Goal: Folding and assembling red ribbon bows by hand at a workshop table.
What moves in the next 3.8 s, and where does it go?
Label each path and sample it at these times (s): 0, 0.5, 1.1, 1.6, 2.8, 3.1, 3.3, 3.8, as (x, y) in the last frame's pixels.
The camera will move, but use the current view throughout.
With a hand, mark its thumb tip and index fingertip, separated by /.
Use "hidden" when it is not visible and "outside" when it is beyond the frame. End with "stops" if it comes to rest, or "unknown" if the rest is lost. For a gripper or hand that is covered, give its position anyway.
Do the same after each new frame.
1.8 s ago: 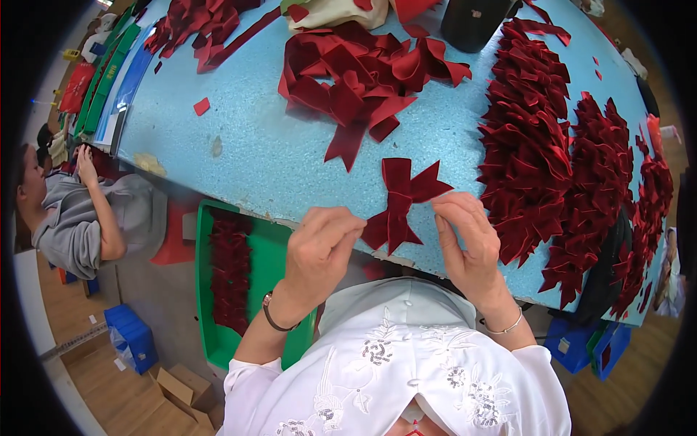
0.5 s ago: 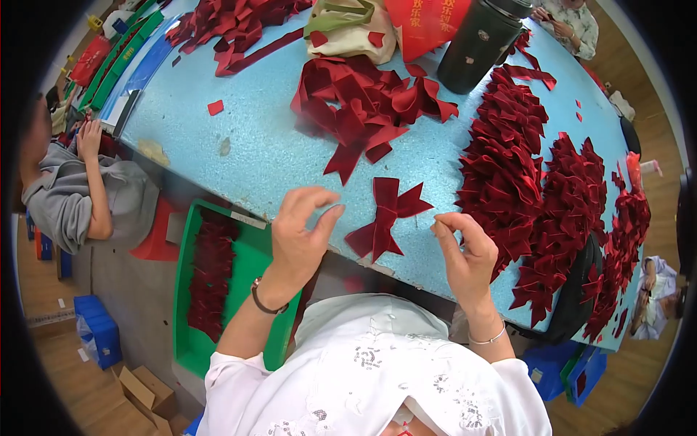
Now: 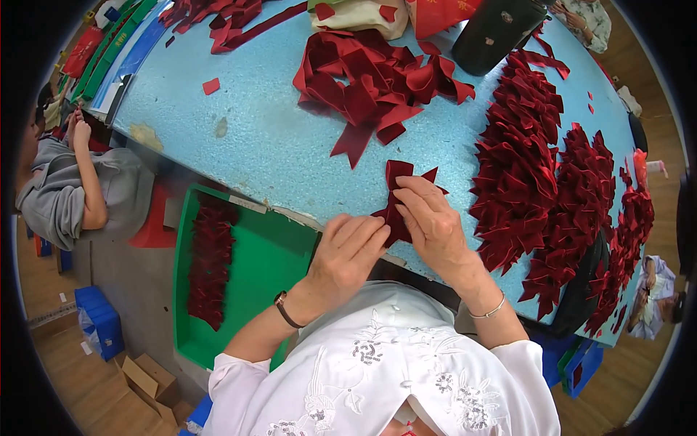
left hand: (378, 251)/(384, 231) (376, 269)/(385, 243) (389, 223)/(399, 197) (384, 234)/(400, 197) (368, 246)/(377, 231) (368, 252)/(375, 233) (367, 265)/(375, 237) (361, 268)/(371, 240)
right hand: (405, 207)/(402, 192) (421, 227)/(420, 209) (418, 247)/(414, 236) (427, 252)/(424, 247) (432, 238)/(429, 224) (407, 222)/(403, 207) (399, 226)/(394, 210) (402, 231)/(390, 207)

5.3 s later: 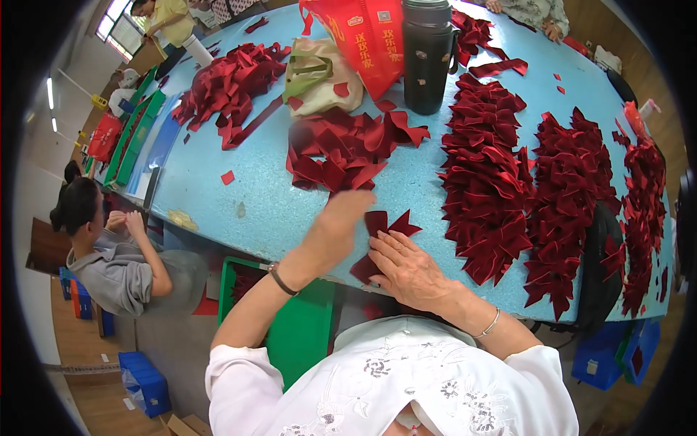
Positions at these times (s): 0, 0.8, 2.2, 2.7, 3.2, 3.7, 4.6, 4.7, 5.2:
left hand: (356, 226)/(376, 204) (353, 237)/(366, 215) (369, 214)/(367, 210) (371, 215)/(368, 210) (367, 214)/(365, 206) (364, 214)/(364, 203) (341, 238)/(349, 211) (347, 236)/(356, 207) (358, 236)/(368, 212)

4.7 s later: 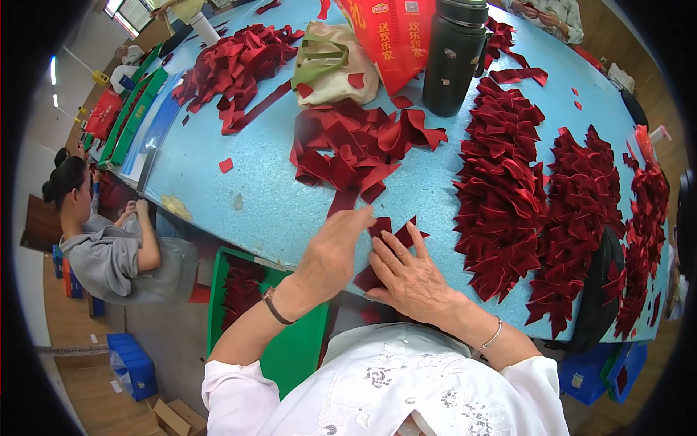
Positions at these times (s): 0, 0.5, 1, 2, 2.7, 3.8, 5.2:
left hand: (350, 241)/(363, 212) (362, 241)/(374, 216) (378, 219)/(360, 219) (379, 221)/(386, 190) (371, 254)/(397, 231) (361, 250)/(391, 227) (402, 286)/(397, 258)
right hand: (372, 293)/(374, 254) (371, 292)/(375, 253) (379, 298)/(384, 267) (378, 292)/(384, 260) (379, 295)/(379, 252) (376, 290)/(380, 252) (398, 296)/(384, 232)

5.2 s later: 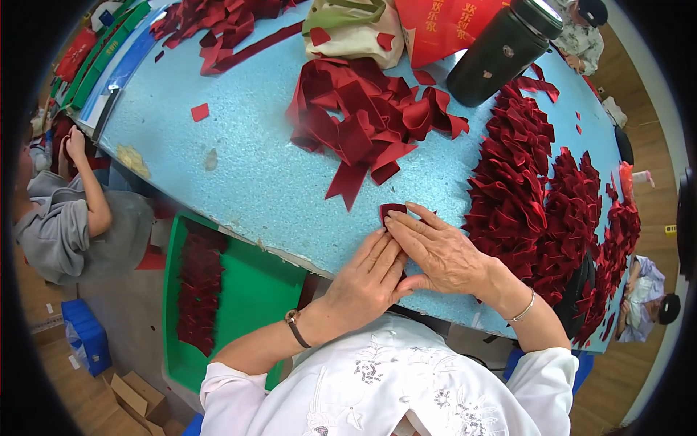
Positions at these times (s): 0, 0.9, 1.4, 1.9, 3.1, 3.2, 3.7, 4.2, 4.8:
dark red ribbon bow: (395, 231) (397, 231) (394, 251) (395, 251) hidden hidden (397, 252) (395, 239) (395, 243)
left hand: (403, 281)/(404, 251) (400, 286)/(402, 244) (401, 285)/(398, 251) (404, 282)/(402, 244) (400, 283)/(399, 259) (400, 271)/(404, 245) (397, 238)/(408, 225) (391, 244)/(403, 232) (390, 243)/(404, 233)
right hand: (402, 293)/(394, 220) (394, 284)/(390, 221) (398, 281)/(394, 219) (385, 266)/(385, 217) (372, 234)/(369, 199) (383, 210)/(375, 178) (420, 300)/(420, 283) (375, 313)/(375, 285) (356, 338)/(345, 326)

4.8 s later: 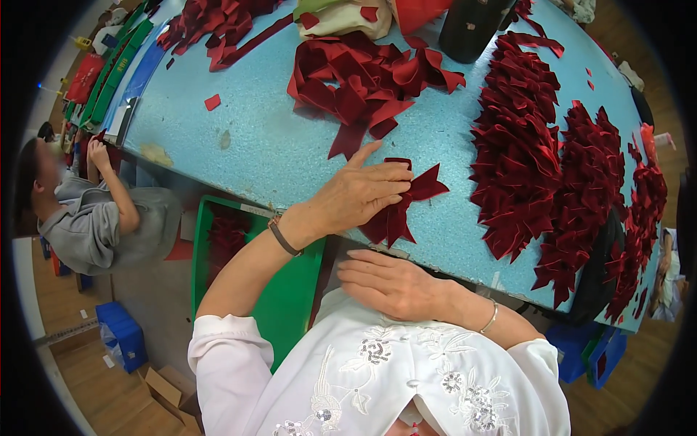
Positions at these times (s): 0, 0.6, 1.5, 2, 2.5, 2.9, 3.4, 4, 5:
left hand: (394, 198)/(407, 187) (371, 230)/(371, 219) (384, 211)/(404, 194) (383, 211)/(409, 192) (383, 208)/(408, 190) (384, 208)/(407, 192) (394, 213)/(401, 192) (394, 217)/(405, 193) (397, 208)/(402, 191)
right hand: (367, 299)/(352, 283) (413, 215)/(407, 202) (415, 245)/(410, 229) (422, 249)/(416, 235) (416, 253)/(417, 236) (401, 254)/(395, 238) (420, 242)/(421, 229) (411, 235)/(413, 224) (410, 217)/(408, 216)

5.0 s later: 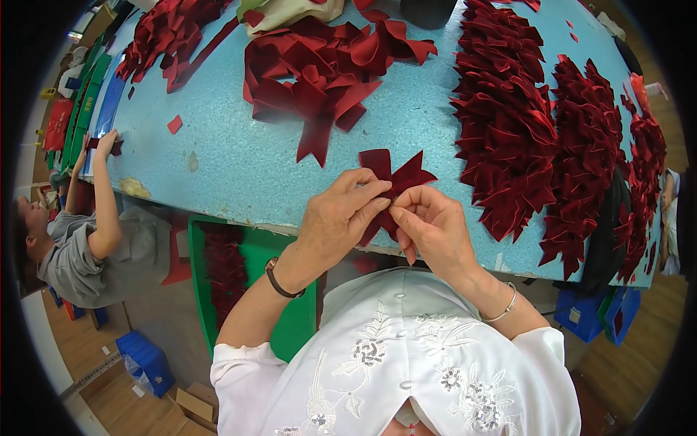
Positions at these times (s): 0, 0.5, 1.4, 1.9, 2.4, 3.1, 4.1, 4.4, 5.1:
left hand: (381, 202)/(384, 182) (390, 208)/(387, 188) (388, 223)/(391, 189) (379, 206)/(394, 186) (373, 200)/(391, 183) (382, 206)/(392, 188) (378, 200)/(390, 183) (380, 201)/(390, 186) (391, 217)/(392, 186)
right hand: (397, 211)/(395, 209) (403, 215)/(412, 207) (405, 243)/(405, 238) (368, 268)/(384, 257) (377, 255)/(395, 252) (415, 222)/(417, 228) (365, 247)/(368, 246) (401, 266)/(405, 263) (417, 236)/(415, 234)

